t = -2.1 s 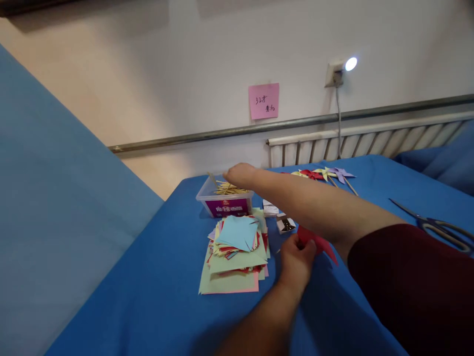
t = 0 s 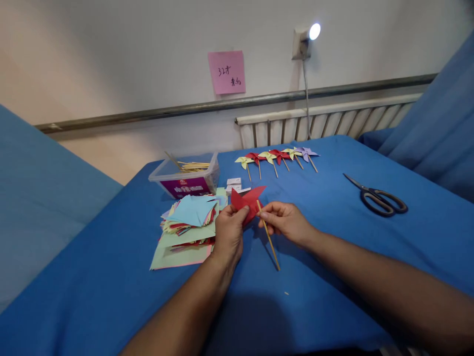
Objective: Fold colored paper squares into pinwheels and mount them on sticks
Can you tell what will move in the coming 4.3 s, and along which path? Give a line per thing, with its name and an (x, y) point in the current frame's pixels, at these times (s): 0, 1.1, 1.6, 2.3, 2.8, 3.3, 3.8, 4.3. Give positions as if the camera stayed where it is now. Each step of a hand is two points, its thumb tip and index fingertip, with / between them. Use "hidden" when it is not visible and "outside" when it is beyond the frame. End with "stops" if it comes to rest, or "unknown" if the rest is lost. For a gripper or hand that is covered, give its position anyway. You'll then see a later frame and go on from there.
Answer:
red paper pinwheel: (249, 203) (255, 203) stops

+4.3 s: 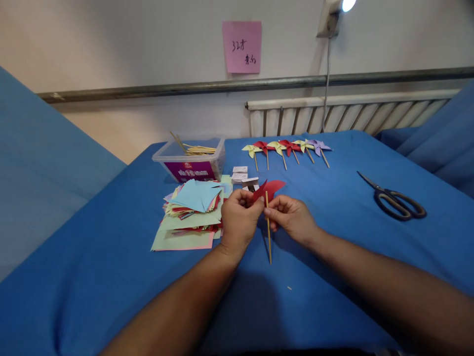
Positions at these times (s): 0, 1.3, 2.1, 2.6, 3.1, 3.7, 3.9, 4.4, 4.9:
red paper pinwheel: (265, 192) (266, 193) (267, 192) (266, 191) (255, 189) (257, 184) (259, 182) (257, 185) (255, 191)
wooden stick: (269, 228) (268, 228) (268, 228) (266, 227) (261, 221) (264, 215) (266, 212) (270, 217) (263, 228)
left hand: (264, 199)/(256, 201) (264, 199)/(257, 200) (266, 199)/(259, 202) (269, 201)/(262, 197) (261, 195)/(250, 191) (258, 193)/(251, 188) (249, 190)/(247, 185) (250, 188)/(246, 186) (255, 192)/(248, 193)
right hand: (262, 209)/(269, 213) (262, 212)/(270, 215) (260, 211)/(271, 214) (261, 208)/(270, 214) (255, 221)/(262, 222) (259, 214)/(264, 216) (261, 209)/(266, 213) (263, 204)/(265, 208) (256, 216)/(257, 222)

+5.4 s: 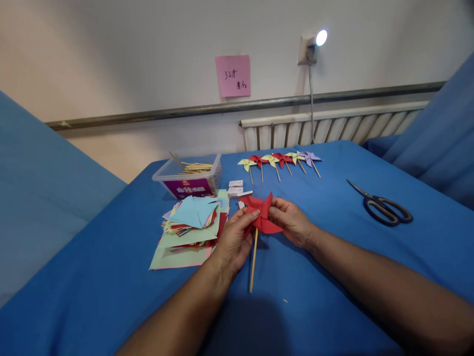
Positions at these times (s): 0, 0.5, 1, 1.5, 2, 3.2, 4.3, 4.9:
wooden stick: (254, 257) (255, 253) (253, 254) (254, 252) (259, 248) stops
left hand: (260, 212)/(257, 208) (261, 214)/(259, 211) (269, 219)/(261, 218) (262, 214)/(257, 214) (257, 212)/(252, 211) (260, 214)/(256, 212) (261, 213)/(259, 209) (264, 214)/(257, 217)
right hand: (268, 209)/(265, 207) (269, 209)/(268, 213) (267, 208)/(266, 203) (267, 209)/(271, 195) (260, 221)/(263, 217) (262, 217)/(266, 217) (269, 206)/(267, 205) (265, 211)/(266, 213)

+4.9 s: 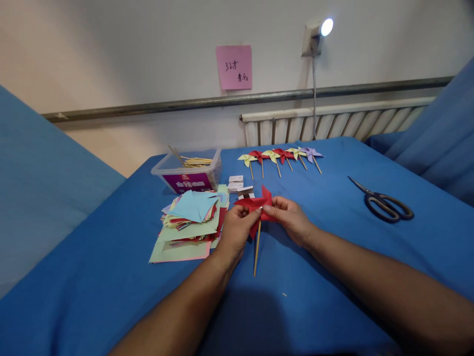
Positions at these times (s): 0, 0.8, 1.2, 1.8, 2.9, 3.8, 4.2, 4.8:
red paper pinwheel: (260, 208) (262, 204) (264, 202) (259, 213) (254, 199) (252, 203) (250, 203) (247, 201)
wooden stick: (258, 244) (260, 250) (255, 244) (257, 258) (260, 233) (261, 236) stops
left hand: (264, 209)/(257, 212) (259, 203)/(260, 205) (262, 206)/(261, 208) (244, 195)/(251, 204) (260, 207)/(254, 202) (253, 202)/(249, 198) (252, 202)/(249, 200) (249, 200)/(246, 198)
right hand: (265, 206)/(266, 208) (267, 205)/(265, 202) (269, 203)/(267, 199) (263, 213)/(258, 207) (253, 222)/(258, 226) (250, 227)/(255, 232) (250, 227)/(253, 235) (248, 226)/(251, 233)

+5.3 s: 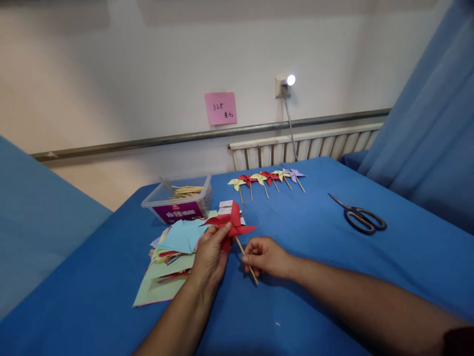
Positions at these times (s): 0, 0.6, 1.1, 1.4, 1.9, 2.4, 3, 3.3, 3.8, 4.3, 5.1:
red paper pinwheel: (232, 225) (225, 223) (226, 225) (224, 221) (302, 166) (305, 171) (305, 172) (304, 172) (304, 172) (305, 176) (305, 176)
wooden stick: (246, 259) (241, 254) (241, 256) (240, 247) (304, 180) (312, 181) (311, 181) (311, 182) (311, 182) (313, 188) (313, 188)
small open box of pins: (236, 220) (236, 220) (236, 220) (236, 220) (236, 220) (236, 220) (236, 220) (236, 220) (236, 220) (236, 220) (230, 236)
left hand: (234, 224)/(230, 223) (227, 222)/(221, 221) (229, 223)/(224, 222) (227, 220)/(223, 219) (251, 234)/(248, 230) (251, 234)/(249, 232) (252, 235)/(249, 233) (252, 235)/(250, 233) (254, 236)/(251, 234) (263, 249)/(262, 247) (260, 269)/(270, 267)
right hand: (238, 261)/(246, 260) (238, 266)/(248, 263) (238, 270)/(247, 267) (241, 267)/(250, 262) (304, 189)/(304, 192) (314, 184)/(313, 187) (315, 185)/(315, 187) (316, 190)/(315, 188) (315, 190)/(315, 188) (283, 198)/(280, 196) (238, 238)/(234, 233)

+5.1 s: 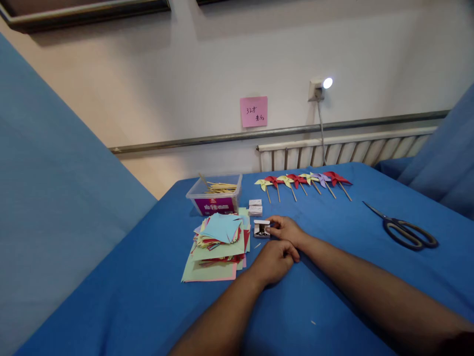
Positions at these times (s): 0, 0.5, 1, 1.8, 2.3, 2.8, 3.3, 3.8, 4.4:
light blue paper square: (221, 227) (221, 227) (235, 221) (235, 220) (235, 218) (236, 219) (235, 205) (277, 225) (280, 221)
left hand: (290, 262)/(300, 263) (289, 250)/(297, 253) (239, 226)/(229, 217) (238, 224)/(232, 216) (234, 221)/(231, 218) (230, 222)/(231, 220) (229, 205)/(223, 203) (271, 219)/(266, 218) (275, 219)/(274, 216)
right hand: (266, 231)/(262, 227) (282, 227)/(280, 224) (281, 235)/(279, 233) (278, 243)/(273, 241) (276, 246)/(269, 246) (276, 247)/(268, 248) (273, 237)/(270, 237) (279, 225)/(283, 231) (283, 218)/(285, 225)

